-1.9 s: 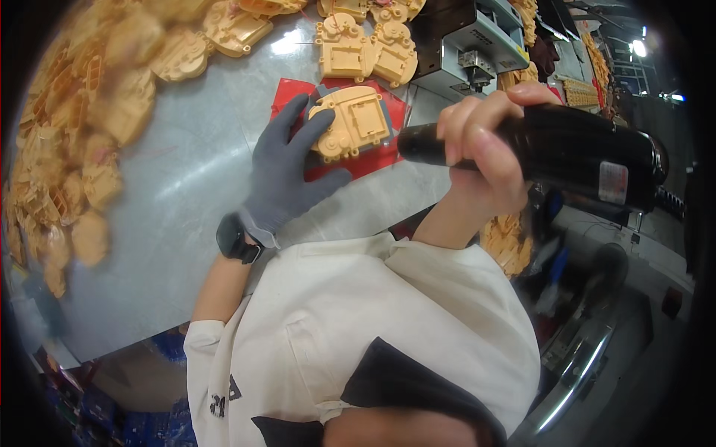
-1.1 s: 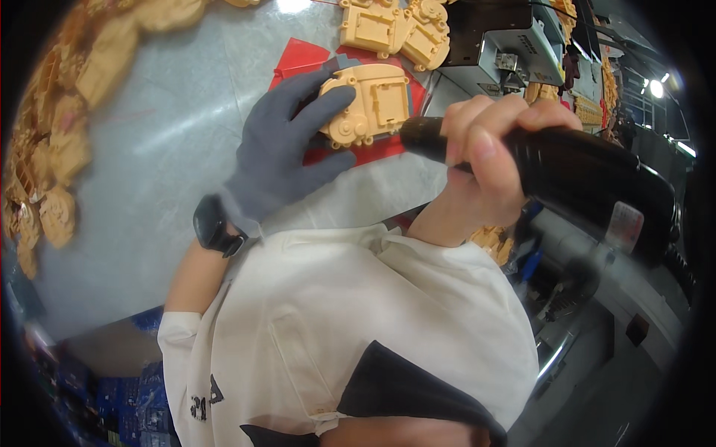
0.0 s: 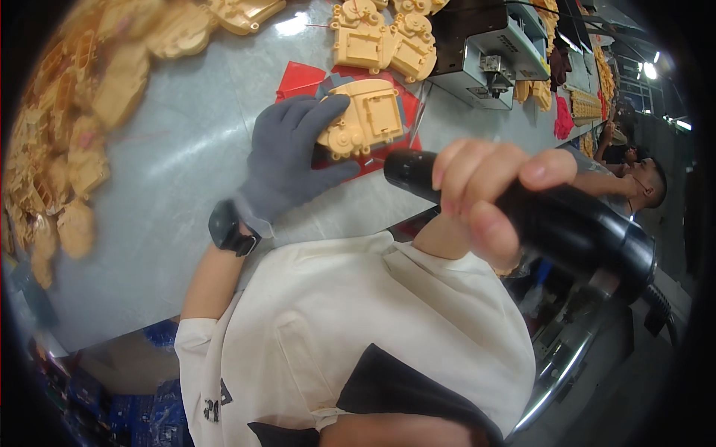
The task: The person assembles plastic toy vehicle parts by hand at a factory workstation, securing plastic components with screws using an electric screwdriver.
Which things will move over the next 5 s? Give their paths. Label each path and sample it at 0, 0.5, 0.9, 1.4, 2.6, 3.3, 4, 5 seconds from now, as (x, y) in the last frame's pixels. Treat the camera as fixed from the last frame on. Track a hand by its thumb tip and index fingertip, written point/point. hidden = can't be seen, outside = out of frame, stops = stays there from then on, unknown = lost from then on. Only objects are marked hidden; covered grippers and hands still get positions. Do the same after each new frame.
black electric screwdriver: (531, 212) (503, 206) (501, 198) (495, 186) (490, 185) (473, 172) (606, 154) (542, 73)
left hand: (342, 164)/(340, 101) (355, 168)/(349, 99) (354, 166)/(349, 100) (356, 162)/(349, 99) (352, 163)/(349, 100) (350, 163)/(348, 102) (342, 160)/(343, 102) (355, 156)/(338, 86)
right hand: (468, 215)/(542, 175) (427, 199)/(497, 159) (441, 199)/(509, 150) (440, 186)/(500, 133) (444, 187)/(490, 120) (412, 181)/(457, 120) (603, 136)/(622, 118) (450, 65)/outside

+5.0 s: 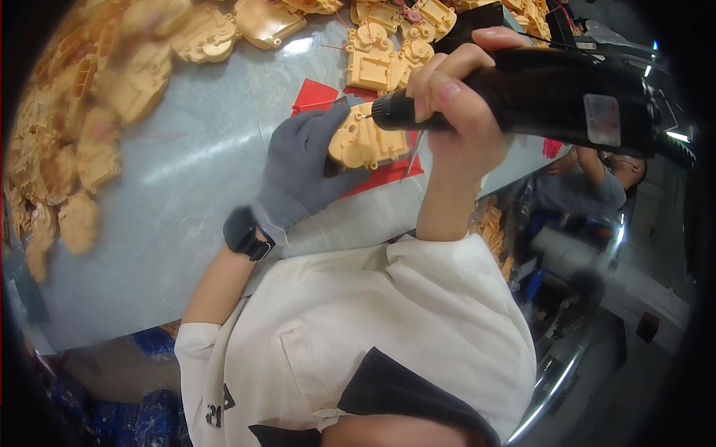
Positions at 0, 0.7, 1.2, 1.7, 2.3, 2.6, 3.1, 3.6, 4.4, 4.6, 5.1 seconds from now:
black electric screwdriver: (526, 95) (491, 62) (544, 162) (503, 147) (503, 178) (504, 189) (502, 188) (539, 197) (556, 206) (546, 191) (528, 152)
yellow plastic toy housing: (369, 136) (369, 136) (145, 322) hidden hidden hidden hidden hidden hidden hidden hidden
yellow plastic toy housing: (78, 221) (78, 221) (78, 221) (81, 206) (372, 118) (369, 137) (376, 134) (398, 132) (365, 135) stops
left hand: (360, 169)/(348, 104) (364, 150)/(345, 98) (147, 330)/(127, 328) (89, 191)/(58, 191) (360, 182)/(404, 146) (363, 173)/(374, 104) (353, 163)/(385, 102) (410, 190)/(423, 113) (343, 172)/(342, 118) (341, 172)/(346, 119) (345, 176)/(348, 122)
right hand: (454, 90)/(482, 23) (408, 65)/(436, 30) (556, 153)/(549, 157) (503, 135)/(508, 116) (499, 165)/(509, 151) (501, 176)/(512, 163) (499, 173)/(510, 161) (538, 176)/(550, 166) (529, 204)/(566, 159) (506, 184)/(541, 133) (469, 147)/(497, 101)

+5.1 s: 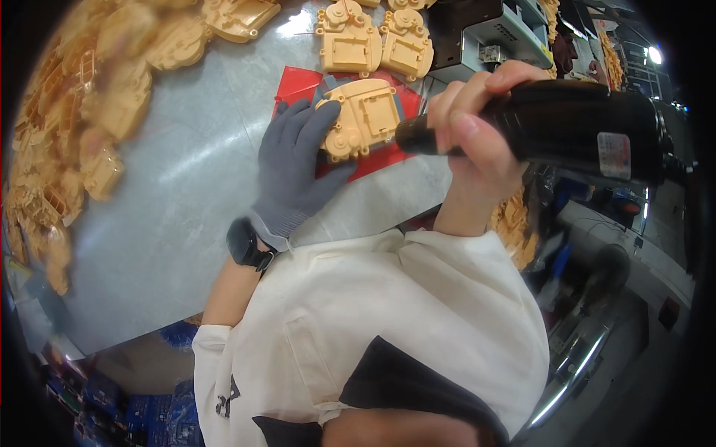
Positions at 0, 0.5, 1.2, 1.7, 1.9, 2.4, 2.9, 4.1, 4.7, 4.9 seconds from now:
black electric screwdriver: (537, 126) (529, 148) (582, 81) (524, 193) (509, 177) (468, 139) (563, 181) (525, 56) (460, 17) (487, 54)
left hand: (343, 162)/(336, 105) (342, 161)/(336, 103) (340, 161)/(325, 106) (350, 159)/(336, 100) (351, 161)/(335, 103) (350, 157)/(334, 100) (341, 158)/(327, 103) (351, 158)/(325, 91) (351, 161)/(325, 87) (358, 162)/(328, 86)
right hand: (464, 124)/(493, 65) (454, 134)/(486, 85) (566, 56)/(582, 53) (473, 189)/(522, 108) (451, 171)/(493, 86) (371, 150)/(405, 88) (506, 165)/(553, 110) (428, 42)/outside (379, 33)/outside (407, 53)/(439, 3)

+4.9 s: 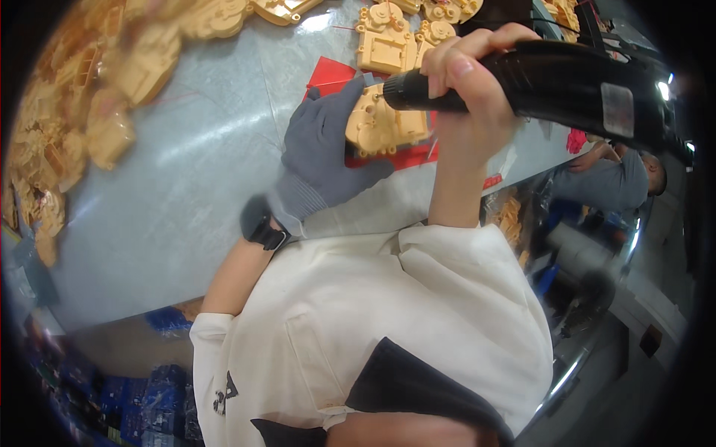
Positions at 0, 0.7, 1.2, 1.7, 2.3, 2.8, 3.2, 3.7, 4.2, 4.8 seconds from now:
black electric screwdriver: (531, 84) (552, 178) (542, 180) (546, 197) (543, 195) (541, 201) (538, 194) (604, 143) (581, 149) (596, 109)
yellow plastic toy housing: (386, 121) (142, 300) hidden hidden hidden hidden hidden hidden hidden hidden
yellow plastic toy housing with pink gear: (109, 129) (109, 129) (110, 122) (341, 168) (356, 100) (356, 136) (394, 115) (400, 118) (407, 110) (406, 114)
left hand: (380, 162)/(364, 84) (148, 318)/(120, 301) (129, 153)/(80, 141) (310, 184)/(325, 114) (466, 94)/(484, 53) (355, 156)/(363, 70) (398, 145)/(423, 69) (405, 153)/(413, 78) (457, 136)/(449, 54) (467, 149)/(466, 62)
right hand: (462, 69)/(498, 31) (551, 157)/(565, 147) (540, 162)/(556, 155) (542, 177)/(556, 169) (539, 180)/(554, 169) (536, 181)/(551, 171) (537, 180)/(550, 167) (597, 116)/(615, 116) (568, 120)/(584, 115) (578, 81)/(596, 82)

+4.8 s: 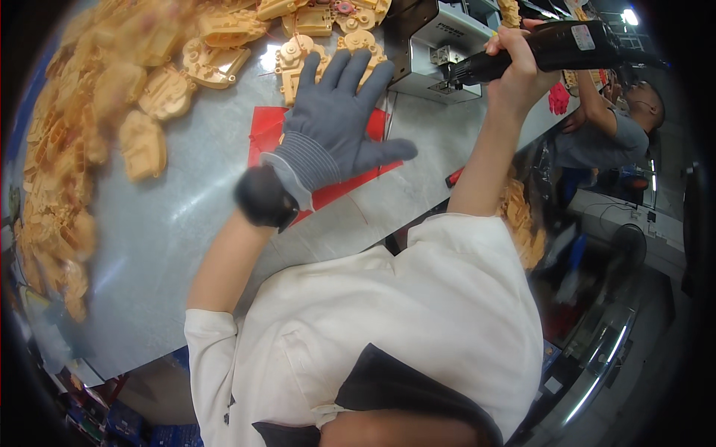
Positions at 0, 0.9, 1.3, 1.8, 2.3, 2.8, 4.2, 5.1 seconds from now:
black electric screwdriver: (537, 51) (539, 166) (481, 126) (448, 111) (567, 84) (527, 132) (430, 138) (503, 125)
yellow plastic toy housing with pink gear: (335, 134) (332, 140) (320, 144) (328, 141) (322, 143) (324, 143) (314, 140) (322, 141)
left hand: (408, 147)/(380, 62) (374, 186)/(343, 97) (331, 196)/(289, 125) (331, 174)/(309, 119) (322, 178)/(294, 125) (326, 177)/(294, 122) (319, 182)/(295, 127) (323, 179)/(289, 116)
right hand: (505, 29)/(526, 22) (490, 150)/(522, 83) (397, 132)/(418, 69) (376, 126)/(401, 72) (547, 60)/(560, 47) (499, 115)/(522, 63) (338, 162)/(364, 103) (461, 117)/(491, 22)

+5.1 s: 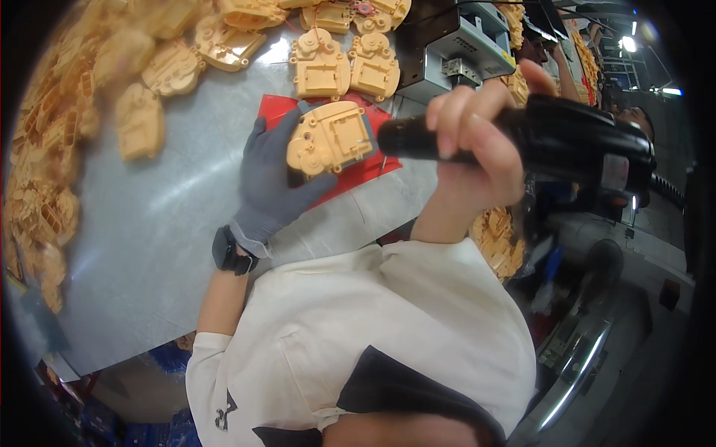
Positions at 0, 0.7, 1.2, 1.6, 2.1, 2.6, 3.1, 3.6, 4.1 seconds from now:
black electric screwdriver: (520, 140) (420, 43) (394, 38) (538, 170) (508, 159) (486, 120) (502, 172) (489, 158) (497, 156)
yellow plastic toy housing with pink gear: (329, 139) (330, 140) (331, 141) (344, 155) (285, 219) hidden hidden hidden hidden
yellow plastic toy housing: (140, 122) (140, 122) (140, 122) (140, 122) (140, 122) (140, 122) (136, 128) (234, 167) (335, 140)
left hand: (325, 177)/(299, 110) (331, 178)/(304, 110) (333, 173)/(305, 104) (334, 174)/(311, 119) (257, 244)/(231, 211) (179, 358)/(171, 359) (133, 145)/(151, 99) (231, 172)/(205, 143) (323, 123)/(322, 89)
right hand: (485, 129)/(520, 51) (342, 59)/(363, 3) (335, 51)/(352, 5) (556, 168)/(577, 126) (531, 154)/(521, 112) (514, 115)/(506, 91) (525, 170)/(523, 143) (501, 149)/(502, 128) (507, 149)/(501, 124)

